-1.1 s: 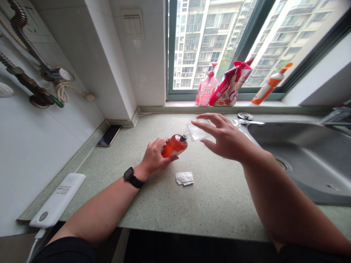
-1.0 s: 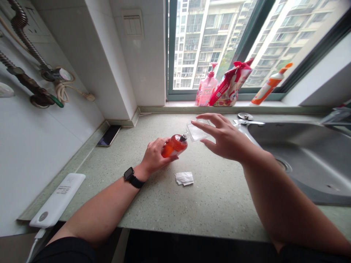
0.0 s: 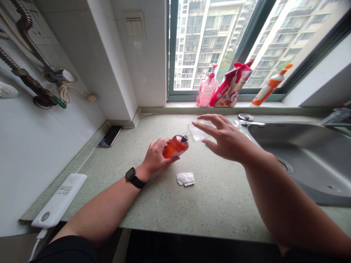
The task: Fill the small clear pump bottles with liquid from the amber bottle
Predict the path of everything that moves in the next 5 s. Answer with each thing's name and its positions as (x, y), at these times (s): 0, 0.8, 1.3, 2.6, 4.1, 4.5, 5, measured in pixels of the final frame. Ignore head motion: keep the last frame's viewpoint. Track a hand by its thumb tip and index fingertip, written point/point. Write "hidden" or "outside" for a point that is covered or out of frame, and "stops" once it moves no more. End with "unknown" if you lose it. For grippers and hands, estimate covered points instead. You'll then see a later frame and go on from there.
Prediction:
small clear square bottle: (199, 131) (196, 130) (194, 129) (190, 128) (188, 128) stops
right hand: (204, 138)/(190, 124) (203, 136)/(186, 124) (199, 136)/(183, 123) (196, 134)/(179, 124) (196, 132)/(176, 123) stops

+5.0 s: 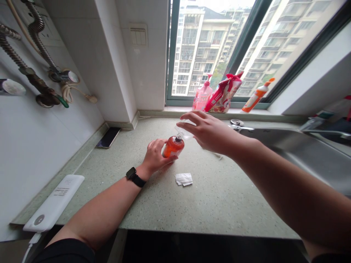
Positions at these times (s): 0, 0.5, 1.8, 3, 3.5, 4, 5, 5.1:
small clear square bottle: (186, 130) (185, 131) (179, 131) (172, 134) (172, 134) (172, 134) (179, 130) (181, 129)
right hand: (195, 132)/(175, 127) (195, 131)/(175, 129) (188, 130)/(168, 131) (179, 130)/(162, 133) (176, 131)/(161, 134) (174, 132)/(160, 134) (186, 129)/(167, 129) (189, 130)/(171, 127)

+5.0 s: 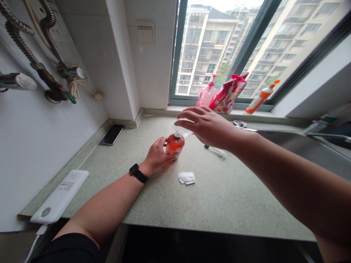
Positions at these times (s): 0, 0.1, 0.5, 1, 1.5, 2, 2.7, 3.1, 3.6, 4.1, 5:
amber bottle: (174, 145) (174, 145) (175, 145) (169, 143) (163, 139) (167, 136) stops
small clear square bottle: (184, 129) (186, 128) (194, 132) (191, 147) (191, 149) (187, 155) (180, 147) (181, 149) (183, 152) (184, 160) (183, 156)
folded white tissue: (186, 178) (186, 178) (186, 178) (186, 178) (186, 178) (186, 178) (186, 178) (186, 179) (201, 149) (194, 157) (193, 153)
left hand: (178, 153)/(172, 142) (178, 153)/(172, 142) (179, 154)/(173, 142) (172, 150)/(166, 138) (166, 144)/(157, 130) (185, 165)/(183, 148) (181, 157)/(177, 142) (181, 159)/(178, 142) (182, 162)/(180, 146) (182, 167)/(186, 153) (183, 164)/(183, 149)
right hand: (191, 127)/(172, 127) (194, 129)/(176, 126) (198, 138)/(189, 124) (193, 152)/(194, 139) (192, 157)/(194, 145) (188, 166)/(189, 150) (189, 179)/(189, 177) (187, 179)/(187, 178) (202, 152)/(200, 147) (198, 159)/(191, 159) (198, 158)/(190, 154)

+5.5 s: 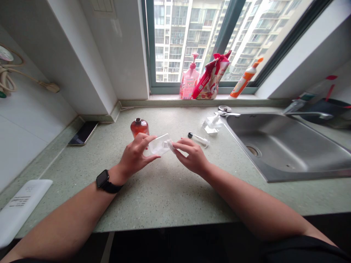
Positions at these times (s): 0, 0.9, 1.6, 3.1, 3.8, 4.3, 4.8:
small clear square bottle: (160, 145) (158, 143) (159, 146) (160, 153) stops
folded white tissue: (173, 146) (166, 169) stops
white pump head with tube: (201, 140) (201, 140) (204, 137) (176, 151) stops
left hand: (161, 156)/(156, 138) (161, 155)/(154, 137) (162, 157)/(155, 139) (163, 160)/(164, 141) stops
right hand: (174, 150)/(168, 146) (171, 164)/(165, 162) (203, 141)/(205, 140) (173, 152)/(171, 148) (171, 152)/(175, 152) (169, 152)/(175, 151) (170, 153)/(173, 147)

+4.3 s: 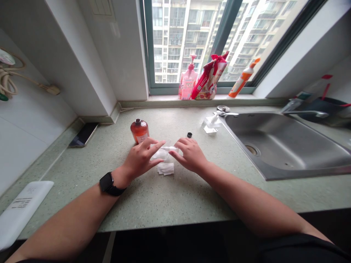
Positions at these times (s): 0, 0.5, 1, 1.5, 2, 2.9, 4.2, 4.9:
small clear square bottle: (160, 153) (160, 154) (161, 154) (161, 155) (161, 155) (132, 125) (109, 129) (114, 127)
white pump head with tube: (174, 150) (175, 150) (175, 151) (175, 151) (175, 152) (124, 118) (105, 123) (107, 120)
left hand: (163, 158)/(164, 142) (162, 158)/(164, 142) (162, 159)/(164, 142) (162, 159)/(165, 143) (163, 159)/(165, 143) (137, 141)/(117, 121) (115, 133)/(100, 130) (125, 132)/(116, 126)
right hand: (169, 152)/(174, 151) (170, 153)/(173, 147) (169, 153)/(175, 153) (169, 154)/(174, 150) (170, 154)/(175, 153) (180, 142)/(179, 152) (175, 147)/(178, 156) (213, 122)/(215, 115)

